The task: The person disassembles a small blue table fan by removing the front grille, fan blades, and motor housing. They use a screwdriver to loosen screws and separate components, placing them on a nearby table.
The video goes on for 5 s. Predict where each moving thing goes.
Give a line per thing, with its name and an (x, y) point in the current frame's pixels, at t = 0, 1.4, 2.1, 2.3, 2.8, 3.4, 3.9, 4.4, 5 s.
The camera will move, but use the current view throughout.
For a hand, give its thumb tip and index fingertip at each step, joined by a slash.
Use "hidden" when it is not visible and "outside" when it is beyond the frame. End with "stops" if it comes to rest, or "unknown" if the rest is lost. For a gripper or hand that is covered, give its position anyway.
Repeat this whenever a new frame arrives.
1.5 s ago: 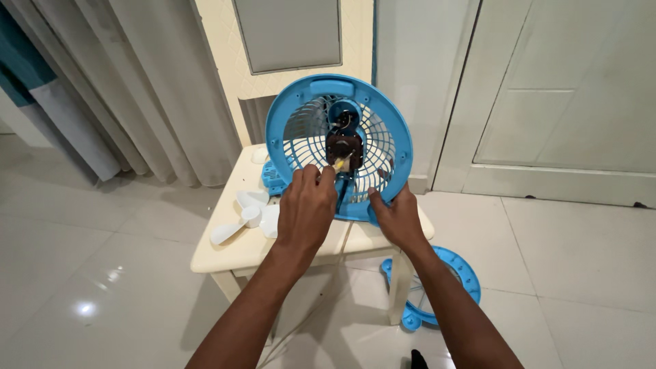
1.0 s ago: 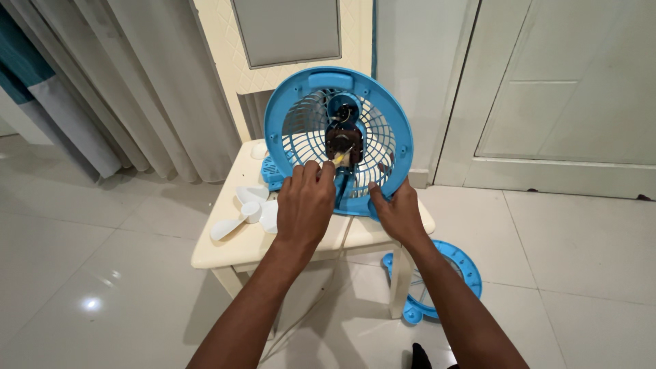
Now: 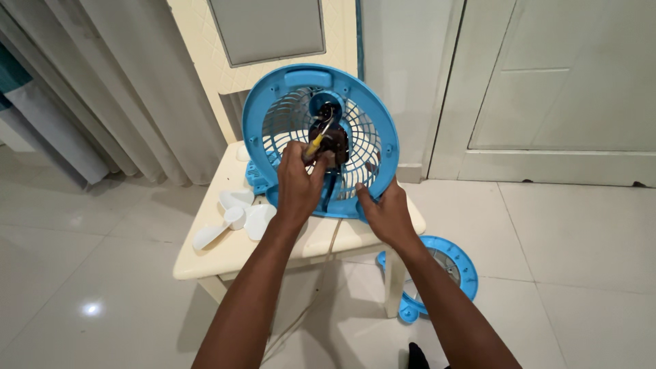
yellow screwdriver with clear handle: (317, 142) (241, 172) (242, 174) (242, 170) (302, 177) (342, 172) (344, 166) (340, 175) (343, 169)
dark fan motor: (329, 144) (299, 172) (301, 174) (302, 171) (302, 154) (317, 144) (319, 143) (317, 144) (324, 142)
left hand: (326, 153)/(313, 155) (275, 166)/(282, 167) (279, 168)/(283, 167) (279, 166)/(283, 166) (296, 158)/(290, 156) (320, 151)/(313, 148) (318, 153)/(315, 146) (315, 153)/(310, 147) (319, 150)/(319, 133)
right hand: (358, 184)/(374, 157) (357, 183)/(371, 162) (359, 183)/(373, 160) (360, 183)/(370, 162) (359, 181)/(366, 162) (361, 180)/(362, 175) (361, 180)/(363, 181) (360, 181)/(361, 179) (364, 180)/(368, 171)

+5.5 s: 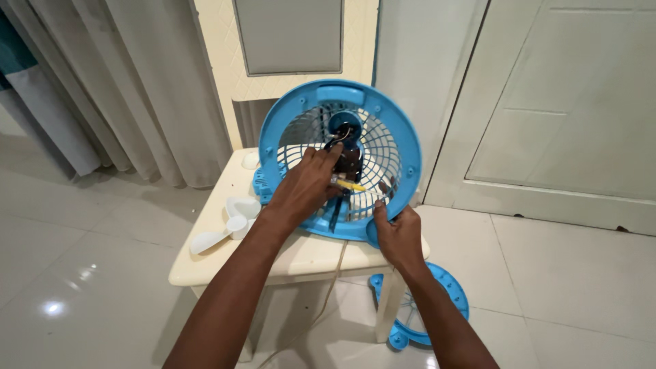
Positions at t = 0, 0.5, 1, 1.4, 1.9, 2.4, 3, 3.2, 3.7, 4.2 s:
yellow screwdriver with clear handle: (355, 187) (355, 197) (352, 199) (350, 199) (349, 202) (349, 202) (352, 192) (351, 201) stops
left hand: (337, 195)/(337, 145) (324, 182)/(335, 145) (323, 184)/(334, 144) (324, 188)/(336, 145) (322, 192)/(334, 146) (322, 192)/(334, 148) (326, 195)/(333, 145) (325, 188)/(335, 145) (321, 189)/(336, 147) (326, 185)/(336, 146)

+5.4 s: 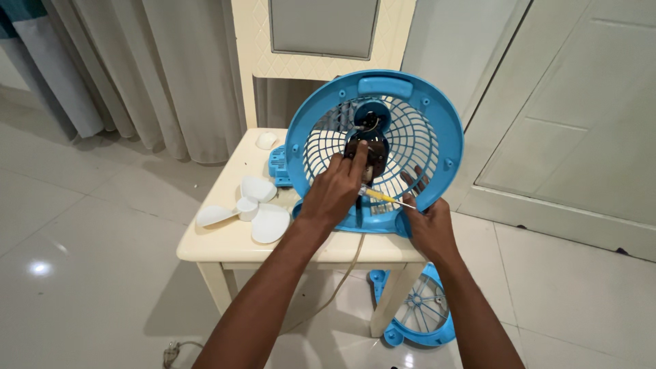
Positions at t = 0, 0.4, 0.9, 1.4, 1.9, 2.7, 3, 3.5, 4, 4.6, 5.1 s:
yellow screwdriver with clear handle: (382, 197) (383, 202) (385, 199) (380, 197) (385, 179) (372, 189) (372, 195) (515, 175) (451, 181) (398, 185) (398, 185)
dark fan motor: (368, 156) (368, 155) (369, 155) (366, 156) (368, 162) (365, 164) (364, 167) (363, 168) (364, 168) (364, 169) (340, 163)
left hand: (349, 175)/(361, 140) (354, 173)/(366, 142) (360, 173)/(364, 141) (344, 178)/(361, 139) (382, 185)/(348, 148) (377, 192)/(346, 166) (376, 186)/(343, 166) (380, 186)/(345, 169) (381, 186)/(346, 168) (382, 186)/(345, 162) (361, 177)/(326, 155)
right hand: (404, 194)/(407, 176) (406, 194)/(405, 180) (405, 196)/(408, 180) (405, 200)/(408, 181) (405, 201)/(416, 177) (393, 194)/(381, 181) (400, 198)/(387, 184) (509, 188)/(512, 181) (392, 175)/(392, 174) (439, 196)/(440, 178) (404, 193)/(410, 175)

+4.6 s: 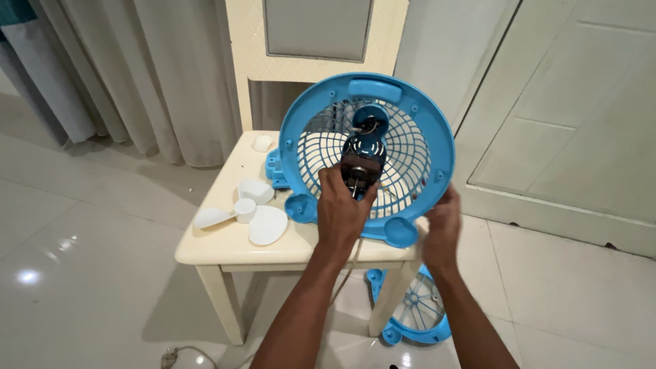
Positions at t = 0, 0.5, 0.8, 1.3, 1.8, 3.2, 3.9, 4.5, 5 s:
dark fan motor: (360, 171) (336, 166) (335, 162) (332, 162) (356, 163) (361, 158) stops
left hand: (378, 187)/(342, 164) (357, 179)/(322, 158) (333, 175)/(318, 149) (326, 169)/(303, 135) (373, 180)/(337, 148) (376, 181)/(359, 148) (374, 181)/(362, 147) (374, 179)/(360, 147) (374, 181)/(366, 148)
right hand: (435, 197)/(435, 179) (399, 195)/(406, 177) (393, 199)/(394, 191) (395, 197)/(405, 177) (393, 197)/(398, 181) (387, 210)/(396, 187) (389, 211)/(393, 212) (390, 209)/(394, 202) (390, 211)/(392, 214)

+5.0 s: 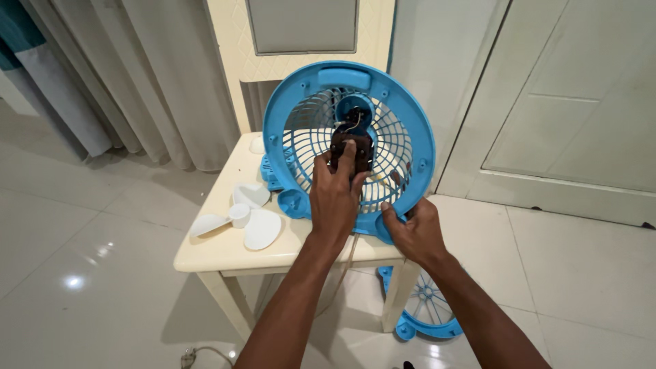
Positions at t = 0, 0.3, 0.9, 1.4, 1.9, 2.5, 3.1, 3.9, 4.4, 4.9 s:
left hand: (366, 175)/(353, 141) (366, 174)/(357, 142) (363, 172)/(330, 146) (330, 162)/(326, 150) (327, 160)/(321, 142) (327, 159)/(325, 135) (329, 166)/(321, 144) (333, 140)/(329, 129) (332, 143)/(330, 127) (329, 164)/(326, 130)
right hand: (385, 206)/(388, 209) (383, 206)/(386, 202) (386, 199)/(400, 167) (392, 195)/(406, 155) (389, 198)/(402, 159) (379, 197)/(386, 185) (370, 170)/(379, 142) (366, 159)/(373, 141) (366, 165)/(370, 143) (365, 171)/(368, 143)

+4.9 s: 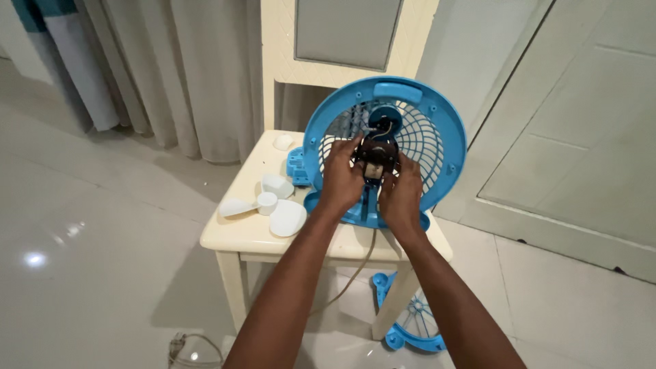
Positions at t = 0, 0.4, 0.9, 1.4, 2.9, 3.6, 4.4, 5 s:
blue round fan housing with grille: (384, 153) (380, 153) (385, 153) (398, 145) (383, 153) stops
small blue vented motor cover: (297, 167) (297, 167) (297, 167) (302, 159) (276, 165) (276, 177) (361, 173) (371, 168)
left hand: (359, 163)/(361, 133) (350, 169)/(352, 144) (266, 198)/(267, 188) (312, 165)/(290, 157) (253, 159)/(279, 165) (266, 196)/(269, 187) (376, 205)/(343, 168) (379, 197)/(349, 149)
right hand: (390, 175)/(397, 149) (404, 175)/(411, 157) (374, 194)/(385, 146) (377, 180)/(396, 143) (370, 194)/(390, 156) (372, 205)/(385, 180) (415, 199)/(430, 186) (409, 205)/(420, 191)

